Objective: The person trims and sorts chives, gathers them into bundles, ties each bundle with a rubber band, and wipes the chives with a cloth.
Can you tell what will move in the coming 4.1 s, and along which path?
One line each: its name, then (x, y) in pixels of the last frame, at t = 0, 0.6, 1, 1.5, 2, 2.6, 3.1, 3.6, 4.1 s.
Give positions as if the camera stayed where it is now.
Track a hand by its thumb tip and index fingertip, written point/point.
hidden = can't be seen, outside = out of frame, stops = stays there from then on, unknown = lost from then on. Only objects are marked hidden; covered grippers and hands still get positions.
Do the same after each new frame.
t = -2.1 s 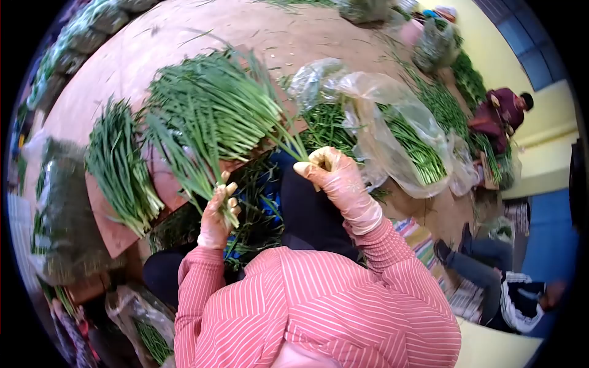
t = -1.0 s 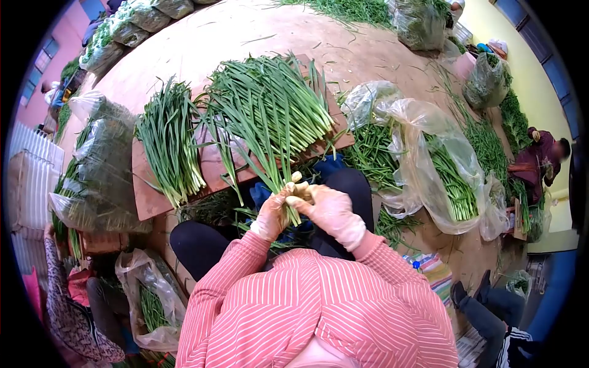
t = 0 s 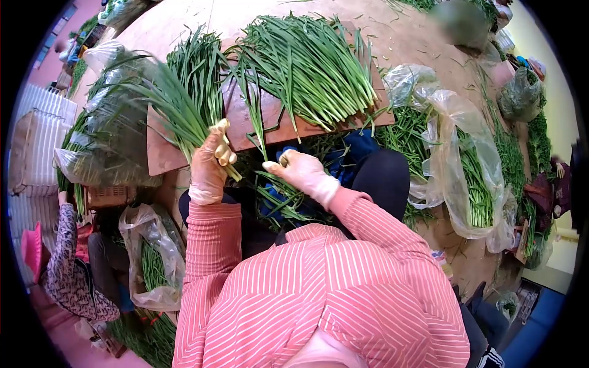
handful of chives: (189, 124) (251, 109) (238, 115) (248, 116) (243, 117) (244, 117) (248, 113) (209, 77) (212, 83)
left hand: (215, 128)/(228, 120) (274, 138)/(273, 143) (257, 130)/(269, 127) (263, 137)/(280, 136) (267, 128)/(281, 123) (265, 129)/(279, 124) (259, 125)/(277, 122) (232, 89)/(236, 86) (236, 89)/(243, 88)
right hand: (267, 166)/(284, 167) (283, 162)/(288, 162) (311, 169)/(319, 174) (292, 163)/(294, 172) (292, 172)/(301, 167) (310, 151)/(307, 162) (269, 173)/(280, 188) (293, 163)/(298, 173) (262, 149)/(279, 111)

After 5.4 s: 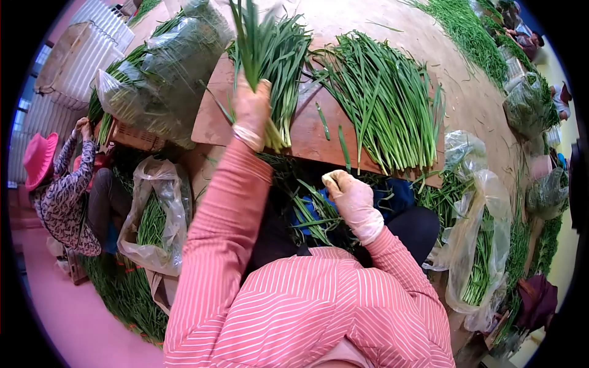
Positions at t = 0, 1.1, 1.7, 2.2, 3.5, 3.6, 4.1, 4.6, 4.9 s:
handful of chives: hidden hidden hidden hidden hidden hidden (335, 146) (341, 143) (287, 107)
left hand: (267, 82)/(253, 69) (268, 74)/(237, 69) (368, 116)/(339, 80) (387, 128)/(369, 98) (317, 156)/(322, 163) (316, 156)/(323, 162) (336, 154)/(345, 162) (335, 152)/(347, 163) (300, 117)/(321, 110)
right hand: (325, 179)/(329, 178) (371, 228)/(371, 226) (464, 250)/(477, 243) (461, 248)/(466, 242) (356, 163)/(367, 166) (351, 161)/(361, 164) (340, 193)/(340, 202) (324, 201)/(328, 220) (375, 169)/(385, 172)

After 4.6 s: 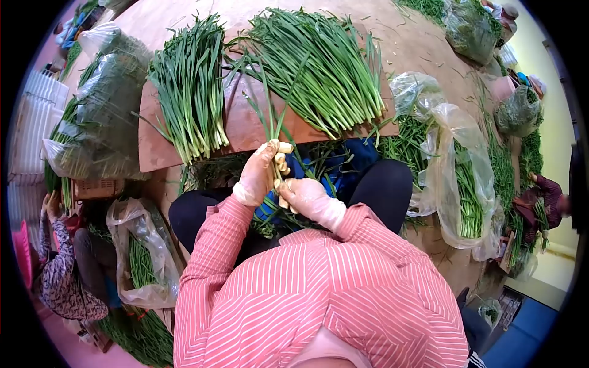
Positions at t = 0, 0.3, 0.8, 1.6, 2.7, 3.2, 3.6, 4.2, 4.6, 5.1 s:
handful of chives: (272, 124) (196, 111) (275, 112) (253, 106) (249, 105) (267, 116) (251, 106) (271, 111) (269, 112) (276, 117)
left hand: (268, 135)/(284, 142) (212, 116)/(231, 101) (282, 135)/(298, 142) (266, 129)/(283, 127) (260, 125)/(280, 122) (281, 141)/(298, 141) (270, 127)/(288, 119) (280, 135)/(299, 129) (285, 139)/(299, 133) (293, 147)/(298, 150)
right hand: (276, 187)/(287, 204) (319, 137)/(331, 137) (292, 168)/(297, 173) (340, 128)/(348, 124) (324, 127)/(336, 127) (292, 183)/(295, 182) (341, 126)/(353, 122) (305, 162)/(297, 173) (295, 183)/(299, 194) (283, 120)/(288, 124)

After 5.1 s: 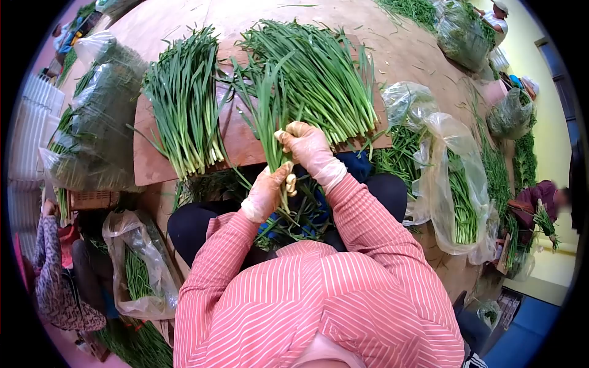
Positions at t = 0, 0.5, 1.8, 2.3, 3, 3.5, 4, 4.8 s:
handful of chives: (270, 133) (259, 126) (268, 131) (261, 126) (260, 134) (226, 104) (198, 83) (255, 121)
left hand: (287, 163)/(292, 166) (267, 151)/(280, 148) (286, 162)/(294, 155) (276, 152)/(290, 148) (266, 139)/(285, 132) (239, 99)/(251, 88) (247, 101)/(247, 93) (286, 143)/(275, 140)
right hand: (277, 136)/(282, 139) (296, 214)/(292, 212) (305, 182)/(295, 192) (310, 193)/(316, 197) (283, 210)/(295, 226) (292, 172)/(295, 182) (299, 171)/(305, 178) (280, 185)/(286, 181)

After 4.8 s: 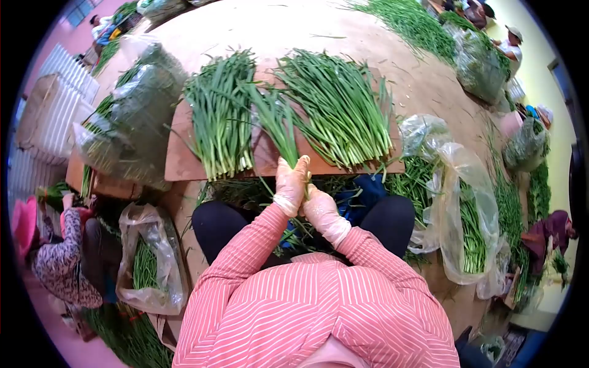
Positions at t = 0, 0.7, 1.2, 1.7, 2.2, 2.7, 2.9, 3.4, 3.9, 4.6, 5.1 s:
large bundle of trimmed chives: (222, 112) (222, 112) (222, 112) (219, 116) (218, 113) (224, 109) (232, 114) (263, 156) (266, 162) (262, 154) (236, 90)
handful of chives: (283, 136) (199, 110) hidden hidden hidden hidden hidden hidden hidden hidden hidden
left hand: (308, 156)/(299, 154) (209, 116)/(193, 117) (217, 113)/(194, 112) (188, 126)/(178, 138) (195, 118)/(190, 128) (212, 110)/(223, 115) (226, 116)/(238, 122) (275, 180)/(275, 173) (264, 176)/(280, 181) (264, 177)/(274, 171) (256, 142)/(254, 128)
right hand: (299, 195)/(305, 193) (301, 201)/(303, 196) (269, 191)/(261, 171) (261, 164)/(263, 162) (284, 114)/(294, 105) (223, 114)/(244, 106) (232, 124)/(247, 116) (269, 200)/(289, 170) (274, 193)/(285, 173) (262, 198)/(278, 152) (255, 142)/(251, 113)

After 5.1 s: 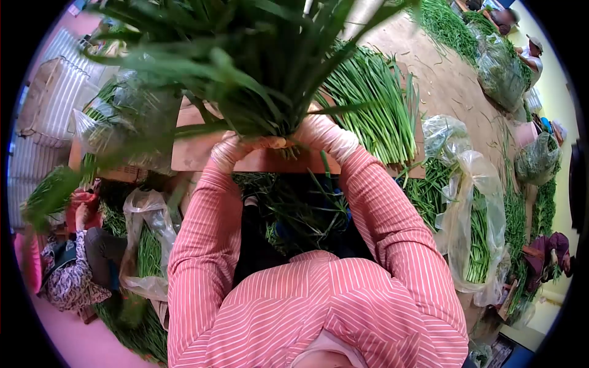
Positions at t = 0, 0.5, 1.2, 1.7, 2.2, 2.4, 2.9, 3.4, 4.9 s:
large bundle of trimmed chives: (258, 78) (264, 77) (288, 97) (287, 101) stops
left hand: (278, 138)/(275, 120) (272, 133)/(272, 115) (280, 99)/(251, 102) (305, 118)/(253, 96) (307, 122)/(253, 97) unknown
right hand: (277, 138)/(274, 105) (274, 139)/(276, 101) (280, 116)/(318, 94) (301, 105)/(318, 98) (303, 186)/(318, 130) (304, 175)/(312, 125) (295, 184)/(314, 127) (311, 150)/(322, 126) (339, 136)/(340, 127)

